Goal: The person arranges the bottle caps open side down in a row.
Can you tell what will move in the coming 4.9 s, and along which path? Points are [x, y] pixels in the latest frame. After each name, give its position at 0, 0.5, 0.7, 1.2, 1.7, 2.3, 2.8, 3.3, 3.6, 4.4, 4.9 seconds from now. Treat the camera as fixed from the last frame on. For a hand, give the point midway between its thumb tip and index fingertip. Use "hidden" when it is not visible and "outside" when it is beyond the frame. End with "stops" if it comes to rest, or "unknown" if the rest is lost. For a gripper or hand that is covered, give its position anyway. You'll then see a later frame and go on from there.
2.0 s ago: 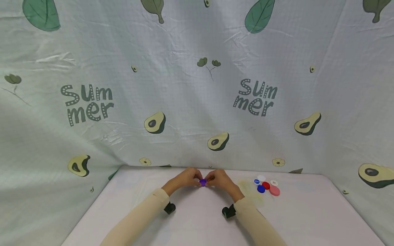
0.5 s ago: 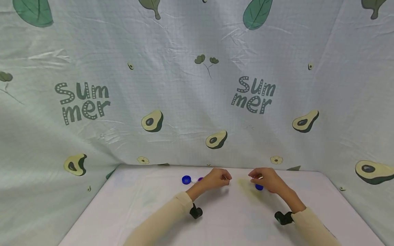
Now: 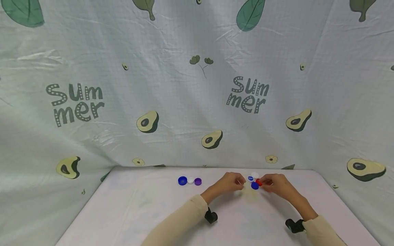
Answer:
small blue bottle cap: [255, 186] [255, 186] [255, 186] [256, 188] [255, 189] [255, 190] [252, 190] [248, 188] [246, 186] [240, 183] [236, 182]
left hand: [241, 185] [248, 187] [249, 187] [250, 188] [251, 189] [251, 190] [248, 191] [244, 188] [242, 187] [236, 184] [232, 183]
right hand: [258, 186] [257, 189] [257, 188] [256, 189] [255, 191] [254, 192] [250, 192] [247, 189] [245, 188] [239, 185] [234, 184]

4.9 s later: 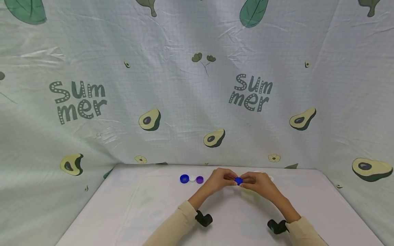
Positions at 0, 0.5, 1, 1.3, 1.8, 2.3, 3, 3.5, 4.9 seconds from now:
small blue bottle cap: [238, 180] [235, 179] [230, 173] [229, 171] [225, 167] [219, 170] [212, 171] [210, 171] [208, 172]
left hand: [234, 181] [230, 179] [227, 174] [223, 170] [220, 169] [214, 171] [209, 172] [207, 172] [205, 172]
right hand: [237, 182] [234, 180] [230, 175] [228, 174] [223, 169] [217, 171] [211, 173] [208, 173] [207, 173]

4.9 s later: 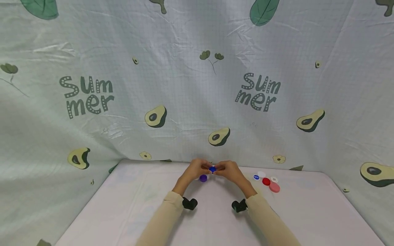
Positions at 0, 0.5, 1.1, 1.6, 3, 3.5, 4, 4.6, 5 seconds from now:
small blue bottle cap: [212, 169] [213, 170] [212, 174] [213, 177] stops
left hand: [209, 170] [209, 171] [210, 175] [209, 178] [207, 178] [222, 178] [251, 186] [265, 187] [269, 186]
right hand: [211, 171] [211, 171] [212, 176] [212, 178] [217, 179] [246, 180] [273, 184] [279, 189] [276, 188]

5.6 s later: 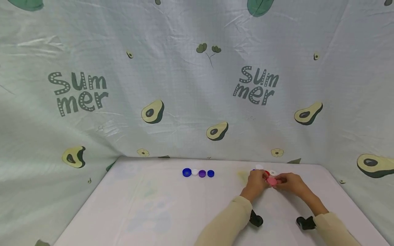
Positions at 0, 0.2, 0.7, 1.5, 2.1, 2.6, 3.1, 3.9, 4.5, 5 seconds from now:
pink bottle cap: [272, 181] [271, 181] [266, 179] [248, 180] [232, 178] [219, 175] [210, 173] [199, 170] [195, 172] [190, 174]
left hand: [267, 182] [267, 182] [260, 178] [242, 179] [227, 178] [213, 175] [203, 173] [194, 171] [191, 173] [186, 175]
right hand: [273, 183] [272, 184] [267, 182] [248, 181] [232, 180] [219, 177] [211, 174] [199, 170] [195, 173] [190, 175]

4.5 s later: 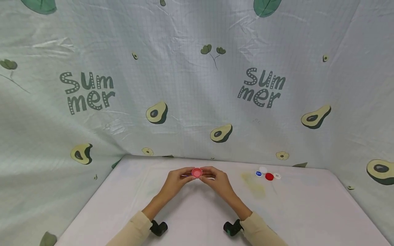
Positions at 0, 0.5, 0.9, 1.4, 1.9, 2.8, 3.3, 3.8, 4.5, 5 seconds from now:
pink bottle cap: [197, 173] [192, 174] [188, 176] [185, 180] stops
left hand: [193, 173] [188, 175] [184, 177] [180, 180] [181, 181] [181, 181] [181, 181] [180, 181] [195, 180] [223, 182]
right hand: [197, 173] [192, 175] [188, 177] [185, 181] [187, 181] [188, 181] [188, 182] [189, 182] [217, 189] [241, 180]

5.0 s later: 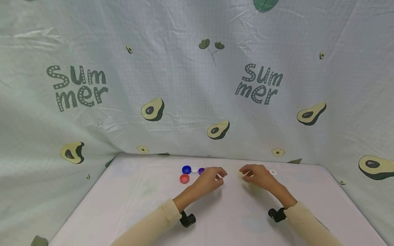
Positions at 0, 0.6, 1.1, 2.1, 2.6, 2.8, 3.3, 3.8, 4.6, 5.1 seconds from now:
white bottle cap with blue logo: [255, 170] [255, 170] [255, 170] [256, 169] [256, 170] [256, 171] [257, 171] [257, 170] [248, 169] [244, 169]
left hand: [222, 178] [242, 179] [250, 175] [251, 170] [252, 171] [252, 171] [252, 171] [253, 170] [244, 169] [239, 170]
right hand: [239, 176] [267, 182] [274, 177] [256, 170] [256, 172] [256, 172] [255, 172] [256, 170] [247, 171] [242, 170]

